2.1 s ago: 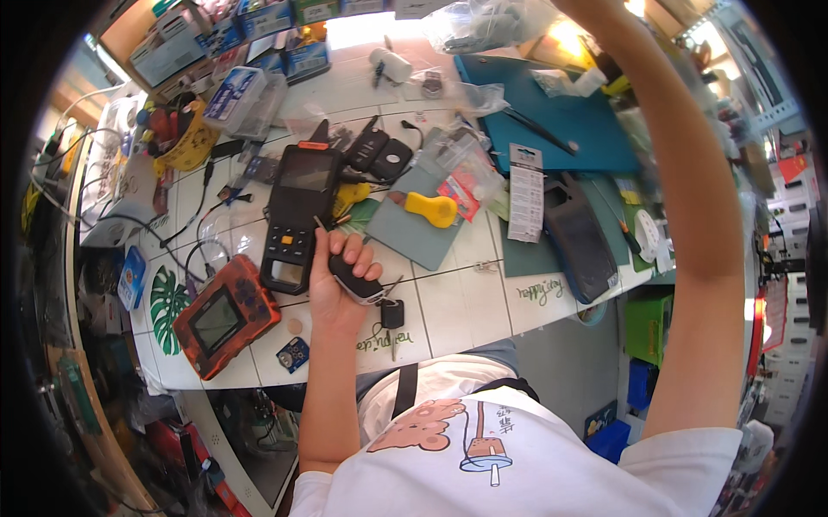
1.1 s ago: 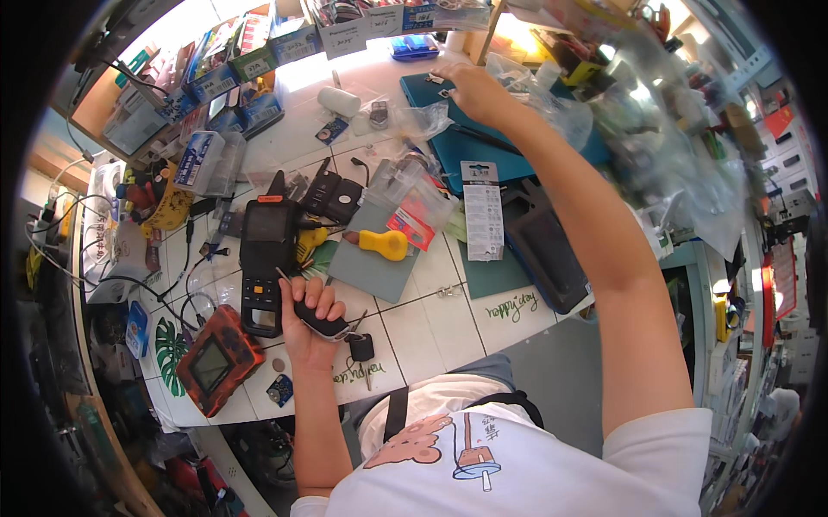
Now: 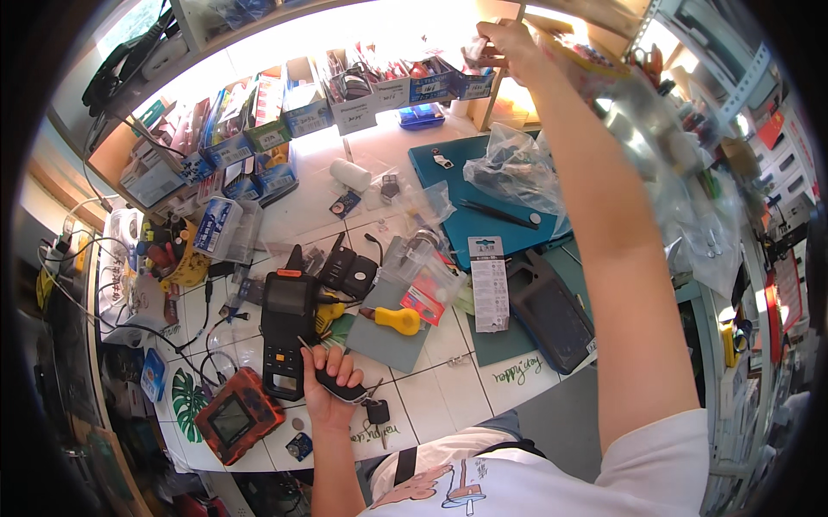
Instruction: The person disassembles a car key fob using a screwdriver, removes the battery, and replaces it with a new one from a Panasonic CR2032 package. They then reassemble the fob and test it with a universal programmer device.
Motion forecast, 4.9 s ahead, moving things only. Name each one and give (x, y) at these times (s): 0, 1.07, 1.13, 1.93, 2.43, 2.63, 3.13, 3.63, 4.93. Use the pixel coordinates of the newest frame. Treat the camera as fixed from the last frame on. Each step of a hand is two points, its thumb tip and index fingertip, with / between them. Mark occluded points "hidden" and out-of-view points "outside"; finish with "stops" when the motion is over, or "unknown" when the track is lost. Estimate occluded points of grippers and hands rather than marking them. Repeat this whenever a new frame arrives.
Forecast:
black flip car key fob with attached key: (340, 384) (343, 381) (344, 384) (310, 345) (342, 433) (370, 434) (395, 501) (357, 483) (357, 385)
yellow pry tool with smooth bulb handle: (397, 319) (397, 319) (397, 319) (420, 320) (425, 328) (411, 337) (396, 338) stops
small blue circuit board: (299, 446) (299, 446) (299, 446) (299, 446) (299, 446) (299, 446) (299, 446) (298, 387) (293, 389)
left hand: (302, 347)/(320, 366) (305, 343)/(323, 363) (309, 341)/(326, 361) (267, 320)/(287, 321) (291, 393)/(319, 417) (328, 392)/(358, 417) (390, 477)/(411, 505) (319, 455)/(362, 480) (308, 348)/(332, 360)

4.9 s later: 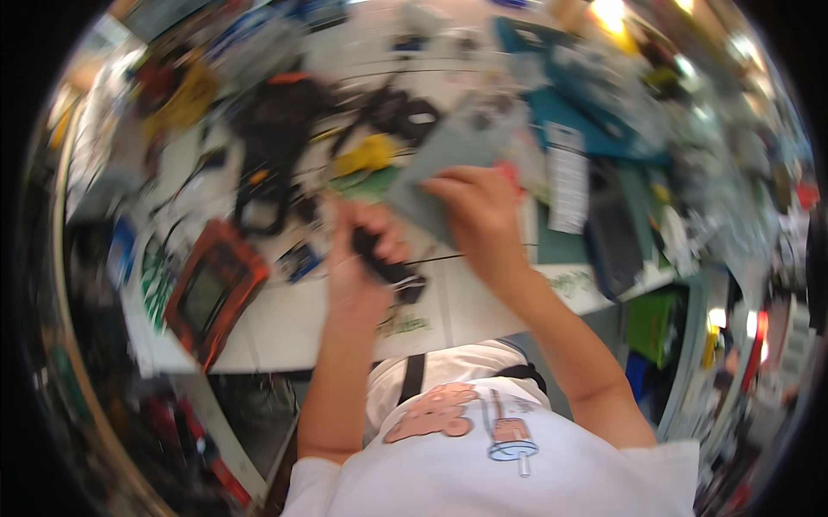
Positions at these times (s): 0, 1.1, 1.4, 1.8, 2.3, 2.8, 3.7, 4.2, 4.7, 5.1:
black flip car key fob with attached key: (384, 262) (351, 248) (352, 248) (361, 247) (364, 250) (379, 245) (380, 247) (373, 270) (427, 265) (407, 303)
black and orange screwdriver: hidden (647, 204) (626, 175) (641, 192) (670, 232) (482, 130) (440, 140) stops
teal and black screwdriver: hidden hidden hidden (670, 167) (694, 163) (472, 117) (428, 132) stops
blue plastic screwdriver case: outside outside outside outside outside outside outside outside (510, 143) (414, 249)
clear plastic case lid with label: hidden hidden hidden hidden hidden hidden hidden hidden (517, 128) (429, 232)
left hand: (324, 205)/(357, 224) (311, 191)/(331, 205) (314, 192)/(331, 206) (321, 188)/(339, 206) (318, 192)/(343, 208) (338, 191)/(365, 207) (338, 189)/(363, 206) (318, 216)/(347, 249) (395, 189)/(432, 158) (373, 243)/(405, 205)
right hand: (449, 208)/(438, 187) (643, 212)/(644, 199) (621, 176)/(623, 157) (657, 166)/(662, 150) (696, 171)/(689, 143) (479, 151)/(470, 109) (506, 33)/(515, 17) outside (551, 238)/(543, 123) (458, 330)/(458, 204)

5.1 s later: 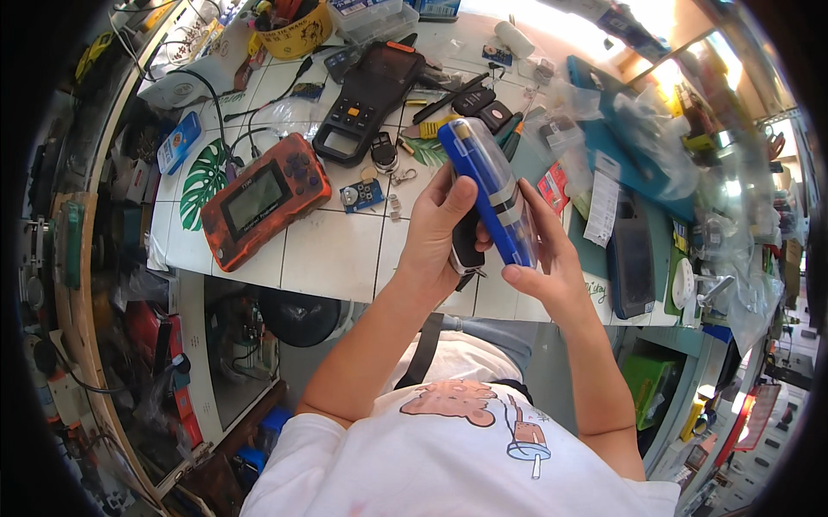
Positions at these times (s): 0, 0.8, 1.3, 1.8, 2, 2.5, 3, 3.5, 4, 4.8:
black flip car key fob with attached key: (466, 243) (460, 237) (441, 220) (423, 205) (466, 225) (469, 232) (448, 237) (426, 241) (419, 235) (417, 226)
blue plastic screwdriver case: (489, 194) (488, 198) (444, 206) (490, 134) (490, 146) (484, 164) (448, 176) (455, 176) (446, 169) (428, 176)
clear plastic case lid with label: (502, 187) (499, 193) (447, 196) (493, 119) (498, 131) (497, 157) (560, 151) (552, 134) (512, 148) (452, 171)
blue precision screwdriver with yellow cap: hidden hidden hidden hidden hidden hidden (403, 162) (423, 168) (509, 105) (487, 155)
blue precision screwdriver with yellow cap: hidden hidden hidden hidden hidden hidden (471, 195) (519, 197) (540, 157) hidden
left hand: (463, 175)/(483, 168) (476, 183)/(486, 168) (390, 155)/(465, 140) (368, 138)/(436, 127) (461, 164)/(433, 119) (475, 163)/(491, 149) (380, 168)/(449, 148) (409, 179)/(471, 157) (378, 159)/(440, 153) (381, 152)/(423, 129)
right hand: (503, 276)/(520, 185) (490, 212)/(505, 144) (544, 165)/(476, 131) (540, 177)/(537, 125) (529, 196)/(536, 142) (506, 211)/(506, 126) (604, 138)/(566, 125) (519, 157)/(507, 153) (513, 119)/(492, 144) (490, 192)/(504, 173)

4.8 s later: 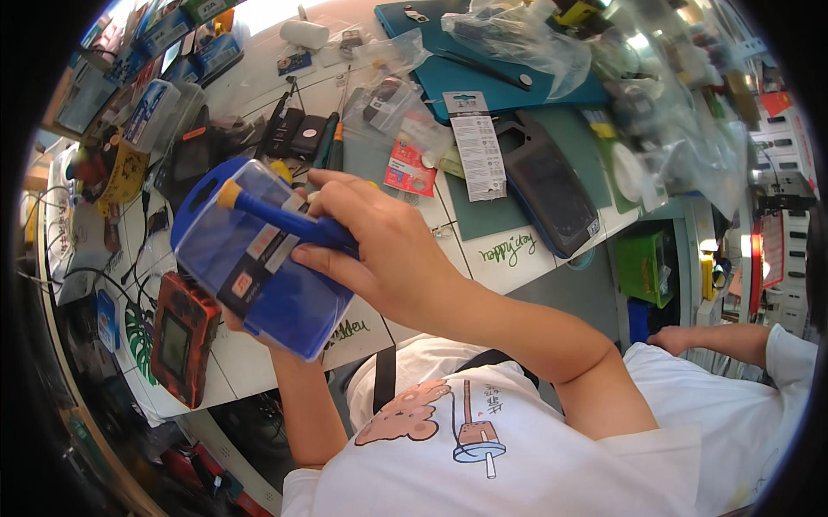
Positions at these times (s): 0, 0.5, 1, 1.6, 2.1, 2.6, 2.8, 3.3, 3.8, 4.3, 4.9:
black flip car key fob with attached key: (288, 303) (286, 296) (290, 289) (293, 284) (296, 282) (299, 280) (299, 279) (307, 280) (293, 279) (306, 273) (310, 269)
large crumpled clear plastic bag: (524, 41) (524, 41) (524, 41) (524, 41) (524, 41) (524, 41) (524, 41) outside hidden hidden hidden
blue plastic screwdriver case: (265, 258) (389, 24) (385, 0) (385, 0) (385, 0) (385, 0) (385, 0) (385, 0) hidden hidden hidden
clear plastic case lid with label: (268, 256) (389, 14) (387, 3) outside outside outside outside outside hidden hidden hidden
blue precision screwdriver with yellow cap: (287, 217) (372, 96) (445, 24) (377, 178) (418, 161) (370, 148) stops
blue precision screwdriver with yellow cap: hidden hidden hidden hidden hidden hidden hidden (405, 68) (415, 138) (434, 291) (417, 306)
white battery blister card: (476, 146) (476, 146) (476, 146) (403, 153) (412, 173) (419, 177) stops
small clear zip bag: (427, 136) (427, 136) (427, 136) (345, 184) stops
left hand: (222, 259)/(244, 208) (229, 256)/(251, 228) (239, 247)/(259, 235) (237, 241)/(259, 224) (243, 241)/(266, 222) (252, 239)/(271, 220) (253, 239)/(270, 221) (263, 238)/(277, 223) (244, 235)/(275, 204) (246, 234)/(285, 202) (242, 235)/(281, 215)
right hand: (311, 253)/(319, 217) outside/(417, 4) (430, 53)/(446, 52) (409, 214)/(403, 175) (431, 197)/(435, 157) (409, 59)/(413, 55) (409, 61)/(415, 53) outside outside (431, 305)/(438, 271) (414, 336)/(417, 301)

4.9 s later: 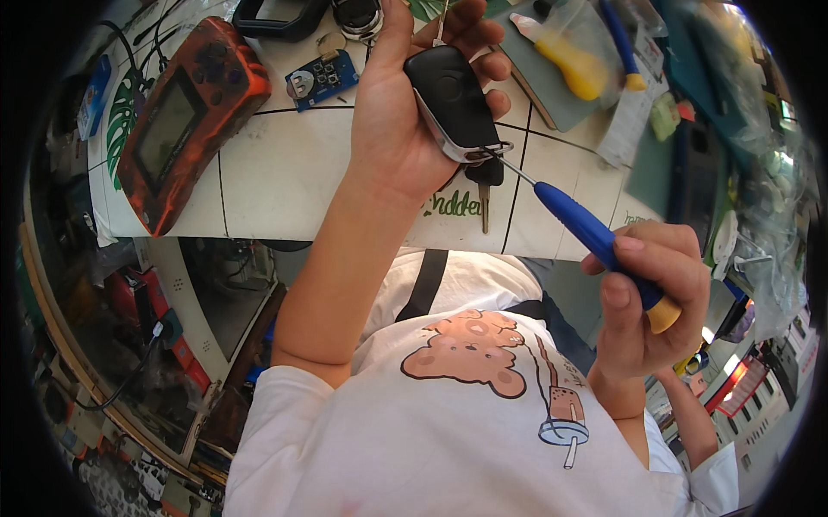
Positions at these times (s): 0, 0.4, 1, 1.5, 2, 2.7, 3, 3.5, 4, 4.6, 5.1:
black flip car key fob with attached key: (452, 102) (460, 109) (472, 116) (453, 104) (463, 108) (446, 114) (438, 105) (444, 107) (422, 112) (435, 88) (439, 72)
blue precision screwdriver with yellow cap: (598, 240) (595, 236) (559, 247) (510, 227) (546, 213) (571, 59) (574, 153) (504, 68) (618, 43) (509, 44) (529, 43)
black key fob back cover: (454, 98) (463, 104) (474, 113) (455, 98) (472, 78) (507, 105) (535, 163) (531, 167) (527, 172) stops
left hand: (378, 7)/(460, 16) outside/(494, 19) (476, 11)/(526, 39) outside/(449, 24) (415, 11)/(445, 30) (394, 9)/(449, 30) (371, 9)/(444, 21) (365, 6)/(473, 15) (323, 7)/(483, 38) (334, 8)/(436, 24) (354, 9)/(437, 23)
right hand: (612, 285)/(630, 244) (577, 251)/(603, 215) (550, 263)/(545, 213) (501, 242)/(537, 225) (540, 234)/(558, 196) (514, 132)/(535, 95) (550, 189)/(558, 172) (484, 138)/(475, 104) (542, 111)/(558, 63) (490, 93)/(485, 58) (457, 138)/(489, 66)

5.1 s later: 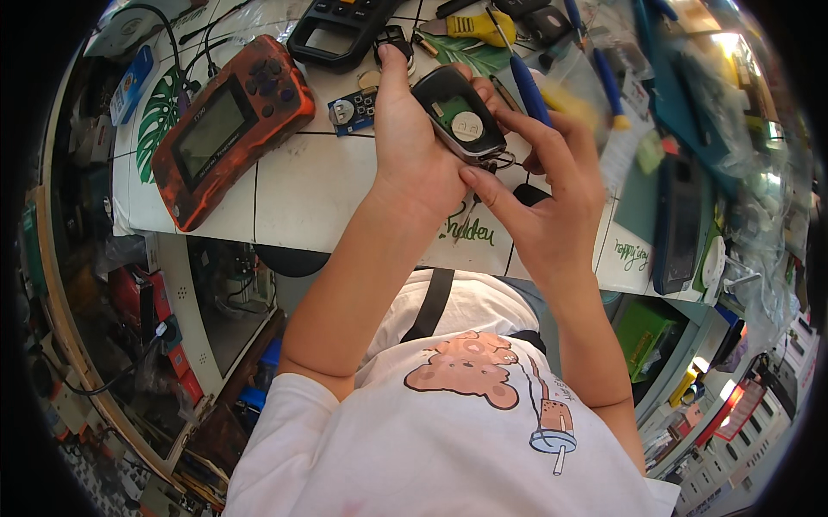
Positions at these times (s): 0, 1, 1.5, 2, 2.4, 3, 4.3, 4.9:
black flip car key fob with attached key: (458, 115) (441, 127) (476, 126) (478, 112) (348, 136) (199, 224) (200, 224) (388, 160)
blue precision screwdriver with yellow cap: (532, 93) (520, 152) (520, 149) (520, 145) (519, 143) (519, 143) (519, 143) hidden
orange universal programmer: (230, 131) (230, 131) (230, 131) (230, 131) (230, 131) (243, 135) (240, 135) (252, 136)
left hand: (389, 53)/(460, 73) (368, 90)/(459, 91) (448, 87)/(488, 93) (454, 130)/(461, 87) (332, 164)/(343, 117) (171, 214)/(165, 187) (155, 225)/(175, 182) (317, 155)/(301, 107)
right hand: (471, 171)/(500, 112) (515, 175)/(509, 145) (484, 173)/(497, 122) (516, 141)/(495, 124) (374, 166)/(363, 160) (202, 238)/(212, 243) (205, 235)/(215, 240) (388, 207)/(383, 166)

